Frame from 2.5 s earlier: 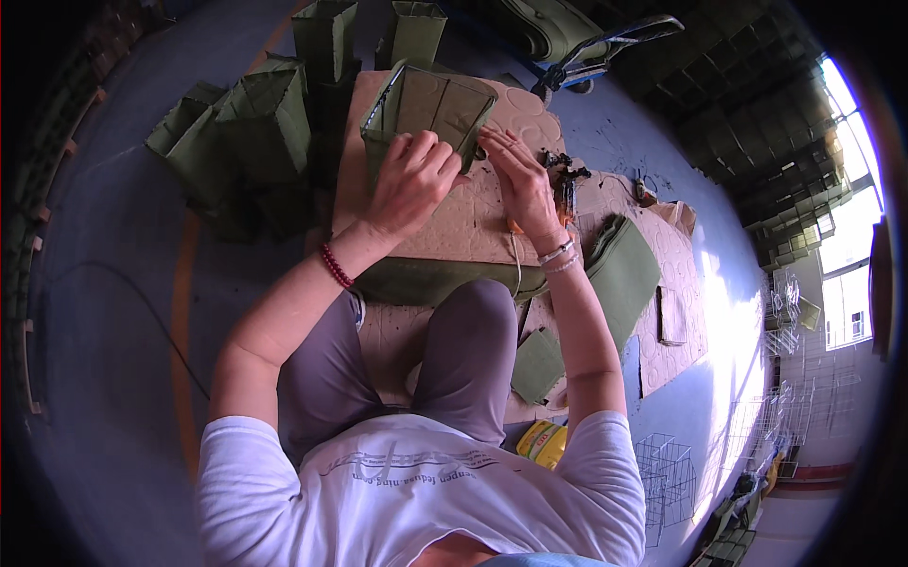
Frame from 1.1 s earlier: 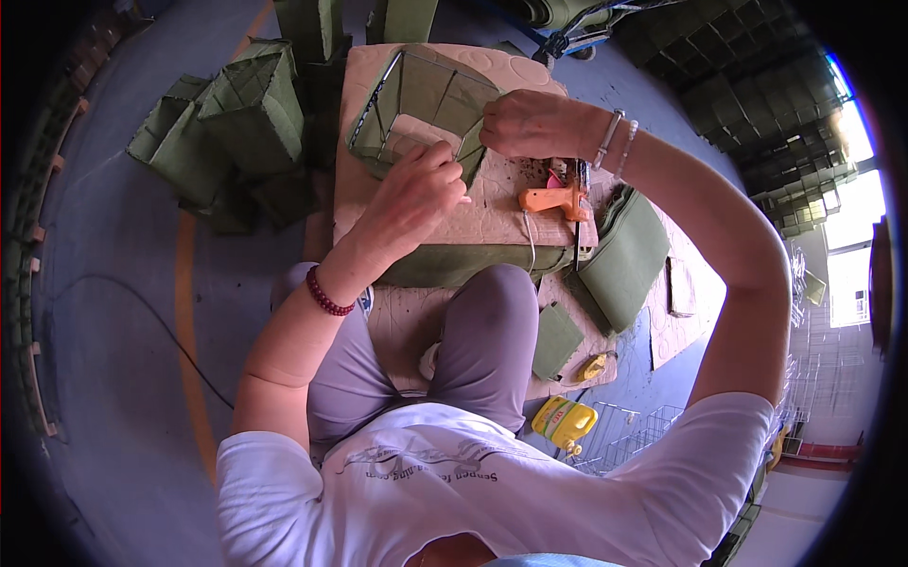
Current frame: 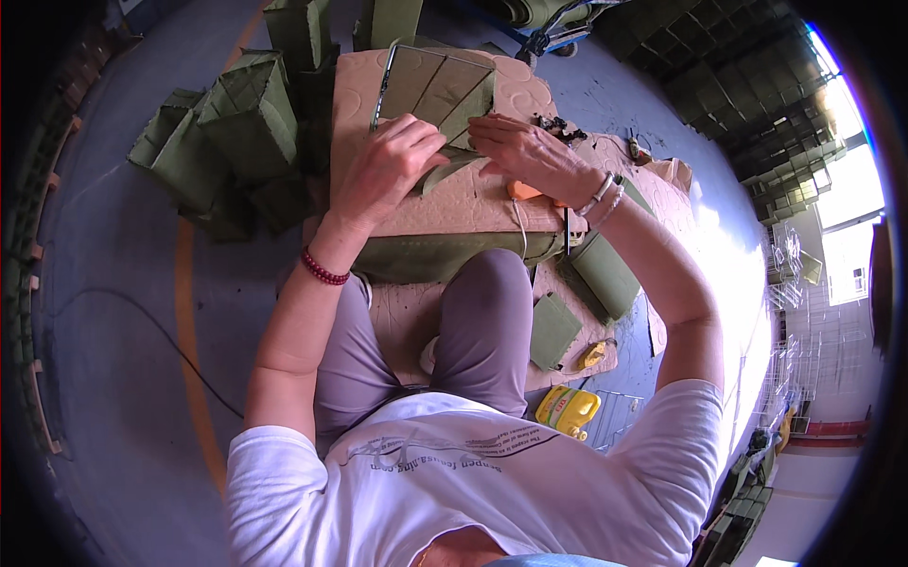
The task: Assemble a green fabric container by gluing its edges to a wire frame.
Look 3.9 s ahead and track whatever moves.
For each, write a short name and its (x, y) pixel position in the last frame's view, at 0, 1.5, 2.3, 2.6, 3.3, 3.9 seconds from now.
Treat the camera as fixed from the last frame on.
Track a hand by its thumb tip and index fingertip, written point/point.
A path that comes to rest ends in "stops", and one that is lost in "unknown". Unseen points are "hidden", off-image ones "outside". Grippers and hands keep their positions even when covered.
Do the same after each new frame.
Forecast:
green fabric container with wire frame: (434, 111) (400, 103) (398, 115) stops
left hand: (442, 160)/(440, 146) (397, 154)/(407, 133) (432, 201)/(436, 190) (448, 211)/(450, 203) (454, 180)/(496, 207) (435, 164)/(507, 171)
right hand: (484, 168)/(470, 143) (438, 161)/(431, 126) (563, 337)/(550, 344) (570, 440)/(553, 441) (620, 404)/(619, 399) (464, 209)/(501, 156)

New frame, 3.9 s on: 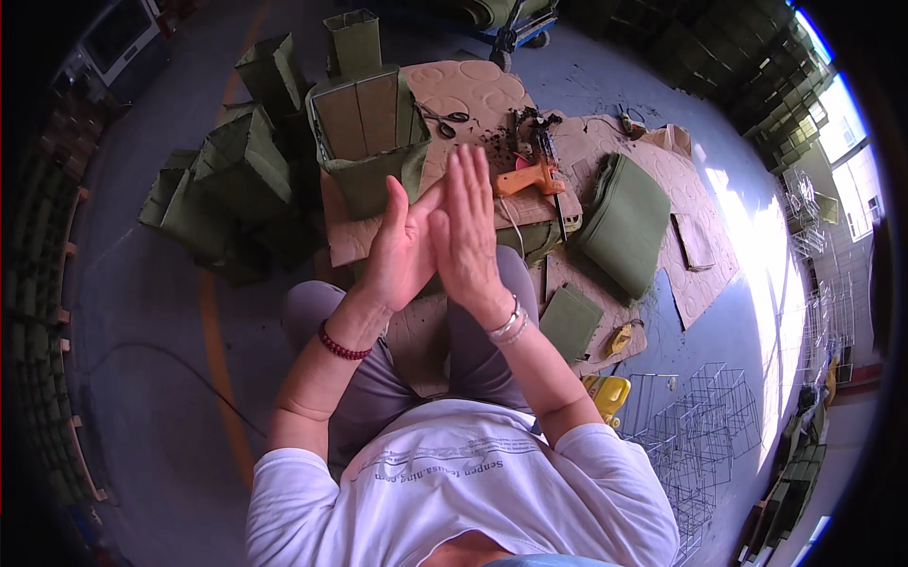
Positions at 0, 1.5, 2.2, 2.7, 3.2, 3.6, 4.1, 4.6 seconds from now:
left hand: (382, 175)/(466, 167) (373, 235)/(446, 203) (384, 255)/(448, 215) (396, 264)/(450, 220) (396, 242)/(450, 208) (353, 218)/(431, 215) (380, 203)/(375, 178) (368, 185)/(372, 164)
right hand: (430, 212)/(455, 155) (440, 212)/(458, 201) (444, 222)/(459, 209) (450, 225)/(463, 216) (422, 259)/(434, 255) (394, 287)/(408, 292) (449, 225)/(453, 217) (404, 173)/(391, 153)

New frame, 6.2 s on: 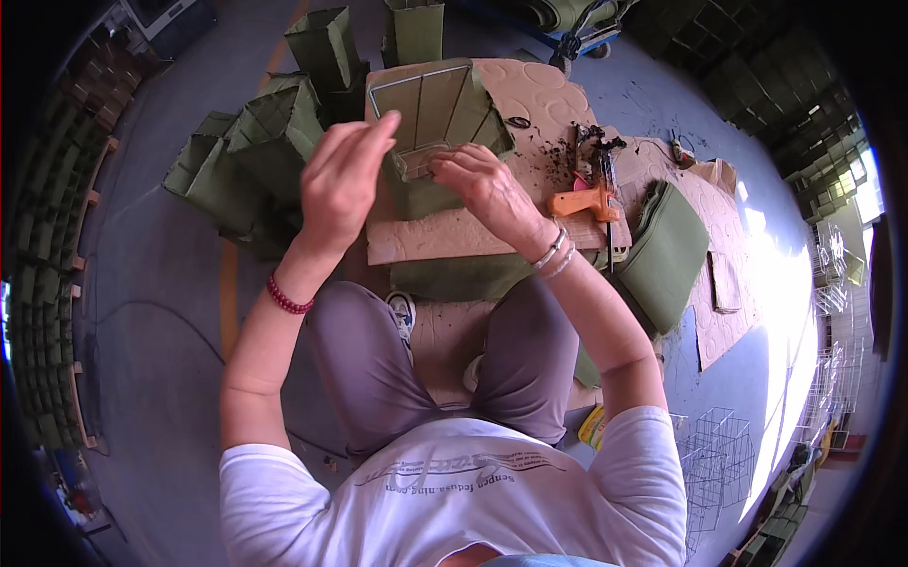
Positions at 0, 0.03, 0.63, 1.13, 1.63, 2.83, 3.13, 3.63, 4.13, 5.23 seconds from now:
left hand: (379, 150)/(392, 121) (366, 149)/(368, 123) (430, 180)/(439, 141) (402, 141)/(401, 93) (447, 188)/(460, 145) (416, 221)/(431, 205) (428, 202)/(448, 184) (431, 171)/(460, 143) (409, 178)/(431, 157) (410, 168)/(432, 143)
right hand: (452, 185)/(437, 171) (456, 187)/(441, 171) (480, 179)/(467, 159) (461, 199)/(458, 180) (458, 199)/(460, 172) (459, 202)/(461, 189) (459, 202)/(462, 188) (442, 190)/(447, 173) (453, 192)/(453, 184) (441, 180)/(443, 177)

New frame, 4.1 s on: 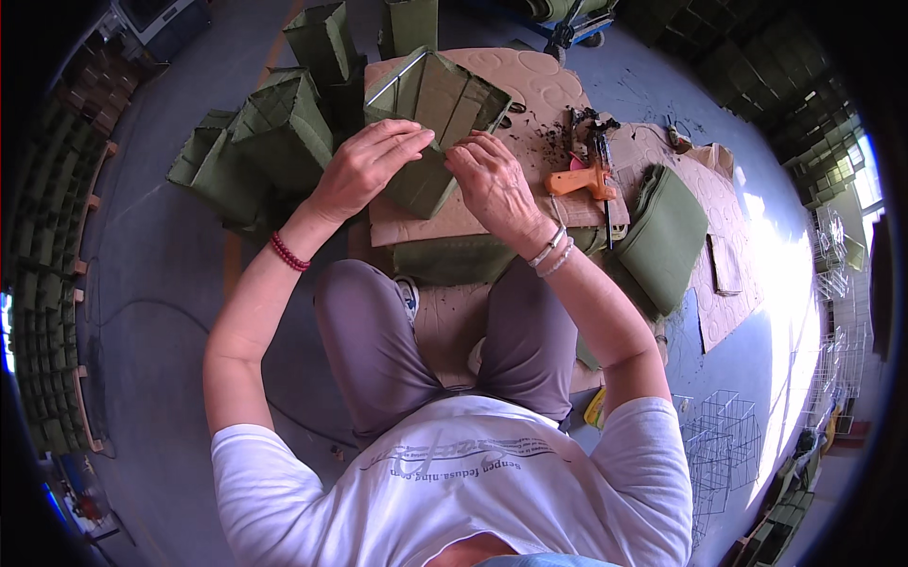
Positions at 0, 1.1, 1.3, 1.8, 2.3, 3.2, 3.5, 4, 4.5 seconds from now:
green fabric container with wire frame: (433, 125) (425, 126) (422, 126) (426, 127) (426, 144) (434, 208) (436, 214) (444, 220) (435, 221)
left hand: (413, 153)/(434, 132) (414, 145)/(434, 121) (419, 136)/(434, 122) (415, 157)/(430, 128) (414, 192)/(428, 166) (406, 280)/(431, 252) (408, 288)/(433, 263) (419, 300)/(443, 282) (444, 289)/(460, 264)
right hand: (455, 167)/(454, 160) (443, 157)/(445, 154) (429, 154)/(440, 150) (443, 171)/(442, 164) (490, 199)/(480, 176) (493, 289)/(492, 278) (475, 299)/(468, 288) (476, 286)/(469, 296) (459, 291)/(463, 309)

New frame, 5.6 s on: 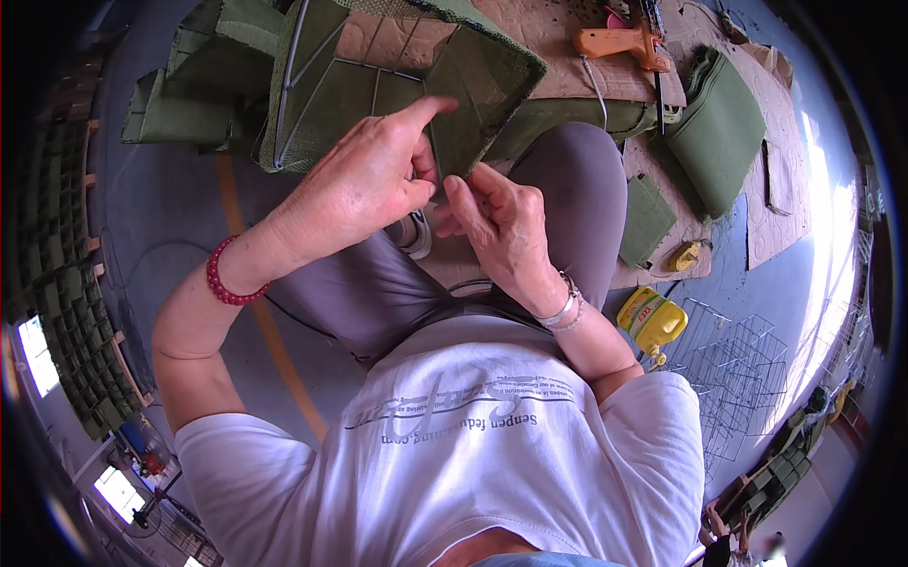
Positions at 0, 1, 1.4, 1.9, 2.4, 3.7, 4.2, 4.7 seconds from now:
green fabric container with wire frame: (397, 88) outside outside outside outside outside outside outside
left hand: (426, 182)/(452, 107) (424, 100)/(455, 56) (406, 69)/(438, 7) (391, 38)/outside (420, 45)/outside outside outside outside
right hand: (445, 183)/(449, 200) (460, 129)/(468, 73) (446, 113)/(438, 82) (442, 70)/(436, 47) (452, 66)/(456, 60) outside outside outside

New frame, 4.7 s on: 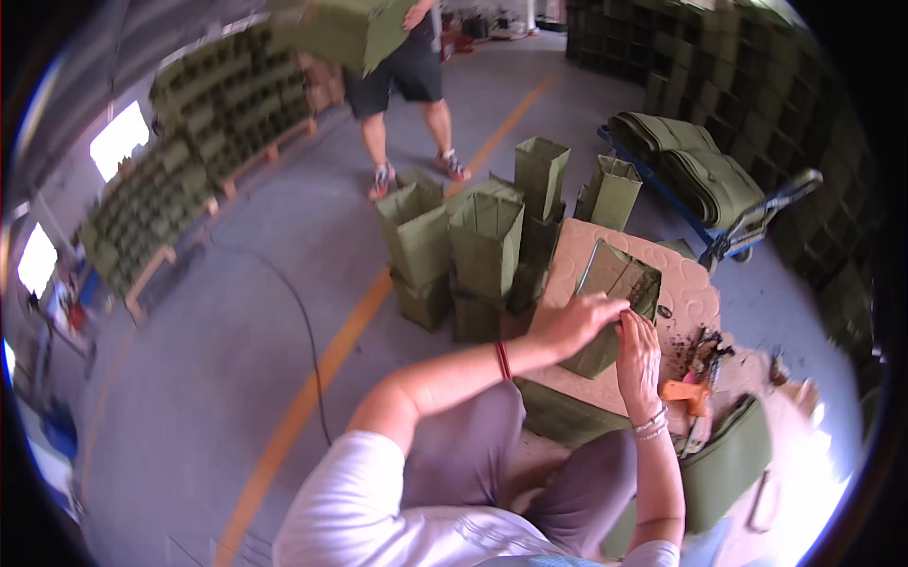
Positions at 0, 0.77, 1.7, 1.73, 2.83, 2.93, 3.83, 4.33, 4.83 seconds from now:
left hand: (612, 319)/(624, 300) (604, 321)/(615, 299) (608, 321)/(616, 303) (608, 321)/(616, 303) (608, 324)/(616, 306) (606, 324)/(616, 306) (600, 326)/(615, 307) stops

